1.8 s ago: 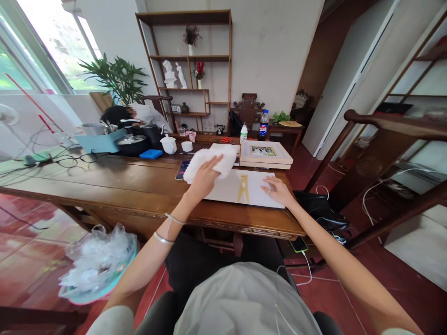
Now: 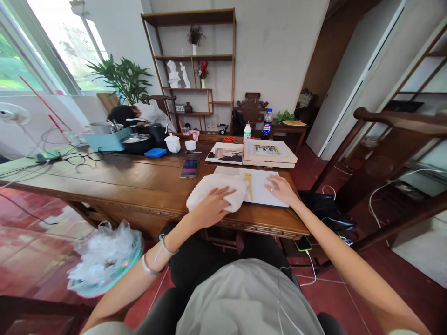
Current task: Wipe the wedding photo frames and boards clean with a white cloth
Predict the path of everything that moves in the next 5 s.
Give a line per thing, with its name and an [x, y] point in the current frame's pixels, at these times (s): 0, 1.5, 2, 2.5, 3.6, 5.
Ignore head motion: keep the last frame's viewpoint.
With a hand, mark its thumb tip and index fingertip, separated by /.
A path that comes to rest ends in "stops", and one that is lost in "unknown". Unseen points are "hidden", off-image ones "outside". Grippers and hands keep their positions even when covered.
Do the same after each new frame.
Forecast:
white cloth: [217, 192] [222, 175] [221, 178] [224, 185] [248, 182] [246, 173]
left hand: [227, 207]/[229, 209] [232, 183]/[235, 184] [232, 191]/[233, 189] [237, 197]/[240, 196] [262, 197]/[265, 193] [264, 178]/[261, 179]

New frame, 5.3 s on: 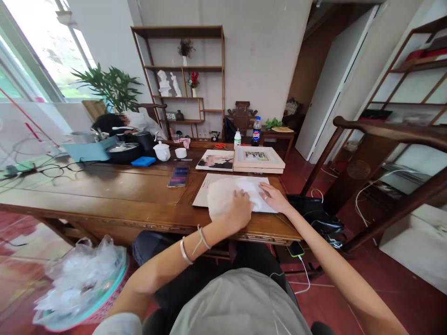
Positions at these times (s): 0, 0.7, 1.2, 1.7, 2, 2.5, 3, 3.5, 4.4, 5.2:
white cloth: [234, 195] [244, 200] [232, 183] [220, 182] [213, 186] [209, 177] [205, 199] [209, 177] [210, 180] [213, 178]
left hand: [249, 208]/[249, 206] [260, 217]/[259, 211] [245, 196]/[247, 193] [228, 194]/[233, 191] [221, 199]/[226, 198] [223, 188]/[222, 186] [215, 217]/[218, 220] [222, 187]/[223, 185] [223, 191]/[225, 191] [229, 188]/[228, 187]

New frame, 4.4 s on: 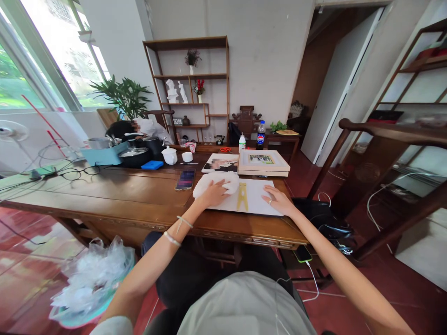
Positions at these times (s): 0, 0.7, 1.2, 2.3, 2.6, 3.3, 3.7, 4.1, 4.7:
white cloth: [216, 183] [219, 182] [224, 191] [225, 179] [223, 179] [257, 181] [241, 183] [251, 205] [247, 207]
left hand: [229, 194]/[230, 194] [234, 191]/[234, 190] [237, 204]/[238, 203] [234, 184]/[236, 184] [231, 182]/[232, 183] [268, 185]/[269, 185] [251, 191]/[254, 191] [268, 223]/[267, 216] [263, 227]/[263, 222]

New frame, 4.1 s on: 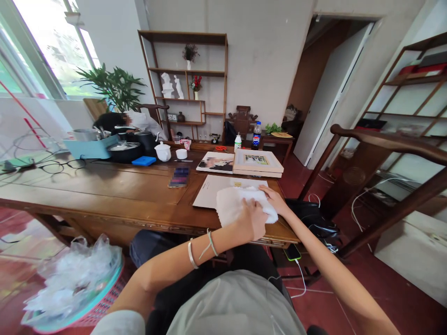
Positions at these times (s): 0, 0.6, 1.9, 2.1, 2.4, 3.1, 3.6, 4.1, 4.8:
white cloth: [245, 204] [241, 206] [237, 195] [229, 182] [230, 193] [212, 179] [208, 196] [206, 187] [209, 176]
left hand: [261, 222]/[260, 216] [257, 226]/[257, 221] [251, 210]/[251, 206] [242, 192]/[241, 191] [241, 209]/[242, 208] [227, 190]/[225, 191] [224, 210]/[221, 212] [222, 198]/[219, 201] [217, 185]/[219, 185]

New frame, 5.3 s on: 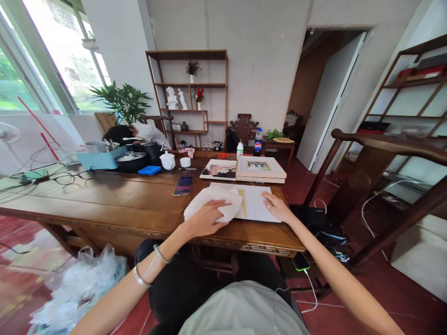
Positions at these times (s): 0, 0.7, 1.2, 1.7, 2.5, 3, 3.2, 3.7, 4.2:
white cloth: [213, 203] [217, 193] [218, 190] [226, 191] [239, 193] [241, 195] [244, 195] [243, 200] [252, 187]
left hand: [227, 221]/[223, 221] [228, 206]/[229, 204] [232, 198]/[231, 198] unknown

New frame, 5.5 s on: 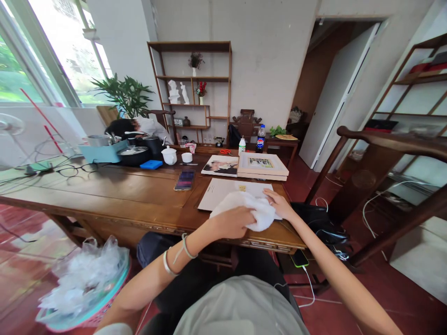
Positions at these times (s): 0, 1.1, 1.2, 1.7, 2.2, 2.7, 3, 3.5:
white cloth: [244, 209] [213, 199] [211, 193] [213, 192] [214, 186] [214, 202] [215, 187] [216, 196]
left hand: [242, 221]/[249, 224] [223, 216]/[223, 220] [227, 209]/[225, 211] [227, 206]/[224, 208] [230, 198]/[226, 196] [228, 220]/[224, 220] [231, 201]/[228, 199] [230, 206]/[226, 206]

